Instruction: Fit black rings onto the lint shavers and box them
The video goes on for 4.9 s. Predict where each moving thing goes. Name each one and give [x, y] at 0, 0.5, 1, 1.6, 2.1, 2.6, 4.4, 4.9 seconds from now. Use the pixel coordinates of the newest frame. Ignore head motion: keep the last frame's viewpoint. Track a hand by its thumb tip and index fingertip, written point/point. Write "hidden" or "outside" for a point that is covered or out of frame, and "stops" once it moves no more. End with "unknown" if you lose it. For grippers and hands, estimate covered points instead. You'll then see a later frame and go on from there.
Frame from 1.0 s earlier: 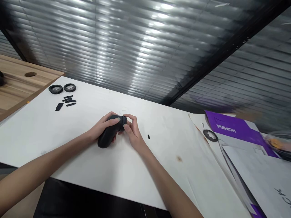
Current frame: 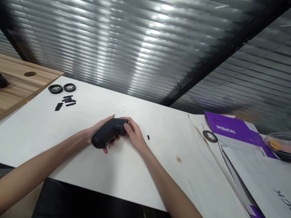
black lint shaver: [109, 131] [108, 128] [109, 127] [112, 129] [113, 131] [117, 137] [117, 140] [115, 119]
left hand: [117, 114]/[120, 134] [114, 111]/[119, 128] [113, 111]/[124, 124] [116, 112]/[123, 130] [118, 112]/[121, 135] unknown
right hand: [123, 121]/[118, 121] [119, 125]/[118, 113] [119, 124]/[120, 113] [123, 122]/[122, 115] [124, 123]/[123, 118] [127, 120]/[123, 122] [125, 128]/[120, 134] [124, 119]/[118, 125]

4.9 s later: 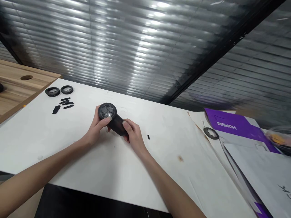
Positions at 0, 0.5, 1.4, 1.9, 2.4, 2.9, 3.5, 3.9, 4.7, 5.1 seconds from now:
black lint shaver: [113, 120] [111, 120] [116, 121] [118, 126] [120, 130] [122, 130] [124, 130] [127, 133] [127, 136] [123, 125]
left hand: [111, 116]/[108, 111] [106, 114]/[104, 107] [115, 123]/[105, 111] [120, 139]/[113, 113] [122, 146]/[118, 114] [120, 149]/[119, 121] [123, 137]/[124, 120] [126, 145]/[127, 128] [125, 153]/[125, 126] [121, 134]/[123, 123]
right hand: [122, 120]/[117, 126] [116, 127]/[114, 125] [124, 120]/[124, 118] [121, 129]/[129, 114] [124, 132]/[135, 116] [124, 133]/[135, 116] [158, 123]/[136, 124] [163, 117]/[140, 130] [165, 125]/[140, 133] [125, 126]/[129, 120]

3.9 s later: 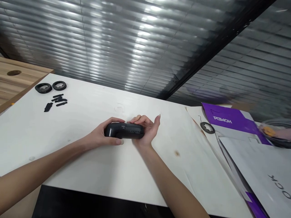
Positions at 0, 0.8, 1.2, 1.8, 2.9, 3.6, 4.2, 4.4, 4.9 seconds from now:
black lint shaver: [124, 130] [123, 133] [120, 122] [117, 116] [119, 120] [120, 121] [123, 126] [123, 128] [121, 125]
left hand: [123, 142]/[124, 124] [122, 150]/[122, 123] [118, 131]/[120, 120] [115, 128]/[118, 117] [120, 135]/[119, 115] [121, 135]/[121, 118] [126, 147]/[122, 122] [126, 146]/[121, 122] [122, 142]/[118, 118]
right hand: [160, 113]/[138, 126] [163, 121]/[137, 129] [122, 123]/[126, 116] [139, 113]/[131, 113] [128, 119]/[134, 109] [131, 118]/[134, 113] [124, 126]/[137, 104] [121, 130]/[134, 111] [120, 126]/[133, 114]

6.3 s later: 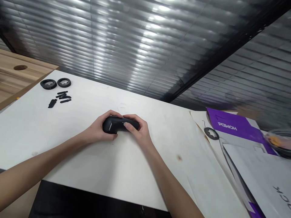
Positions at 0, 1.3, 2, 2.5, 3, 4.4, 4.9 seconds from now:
black battery cover: hidden hidden hidden [133, 120] [139, 120] [142, 115] [142, 121]
left hand: [114, 135]/[121, 120] [115, 136]/[121, 120] [116, 136]/[121, 119] [113, 132]/[126, 124] [114, 131]/[125, 123] [113, 128]/[122, 117] [114, 129]/[123, 120]
right hand: [123, 122]/[123, 119] [118, 124]/[123, 121] [129, 117]/[126, 117] [125, 115]/[128, 121] [132, 112]/[133, 120] [143, 111]/[142, 109] [143, 109]/[142, 117]

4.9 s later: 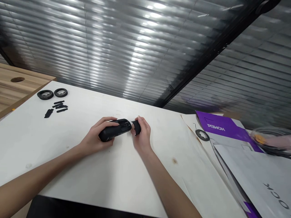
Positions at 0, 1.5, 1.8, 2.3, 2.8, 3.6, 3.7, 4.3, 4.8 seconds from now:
black lint shaver: [115, 129] [116, 133] [116, 134] [116, 137] [115, 136] [113, 131] [113, 130] [119, 134] [119, 134]
black battery cover: [136, 127] [129, 128] [129, 130] [127, 132] [125, 133] hidden hidden hidden [131, 128]
left hand: [110, 135]/[118, 126] [111, 140]/[120, 131] [111, 140]/[121, 131] [111, 142]/[122, 132] [110, 143]/[120, 131] [111, 139]/[116, 125] [111, 138]/[116, 124] [119, 144]/[121, 127] [119, 138]/[121, 130]
right hand: [137, 115]/[136, 123] [125, 121]/[124, 125] [124, 123]/[123, 126] [121, 126]/[120, 129] [122, 129]/[119, 124] [120, 124]/[114, 127] [120, 124]/[115, 127] [128, 122]/[122, 131] [127, 124]/[126, 121]

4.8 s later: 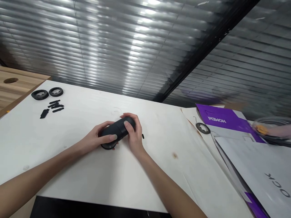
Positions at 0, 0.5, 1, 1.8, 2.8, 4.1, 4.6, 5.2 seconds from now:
black lint shaver: [117, 131] [117, 130] [116, 132] [114, 133] [112, 123] [118, 136] [116, 141] [117, 142]
black battery cover: [129, 124] [127, 123] [128, 125] [123, 126] hidden hidden hidden hidden
left hand: [117, 135]/[120, 127] [119, 139]/[119, 120] [117, 140]/[119, 121] [117, 141]/[118, 125] [99, 108]/[108, 126] [120, 139]/[117, 120] [119, 142]/[119, 125] [118, 142]/[120, 122]
right hand: [125, 121]/[124, 117] [122, 121]/[127, 123] [123, 120]/[128, 127] [116, 130]/[117, 117] [121, 119]/[115, 116] [125, 124]/[115, 117] [122, 130]/[111, 123] [123, 131]/[115, 128]

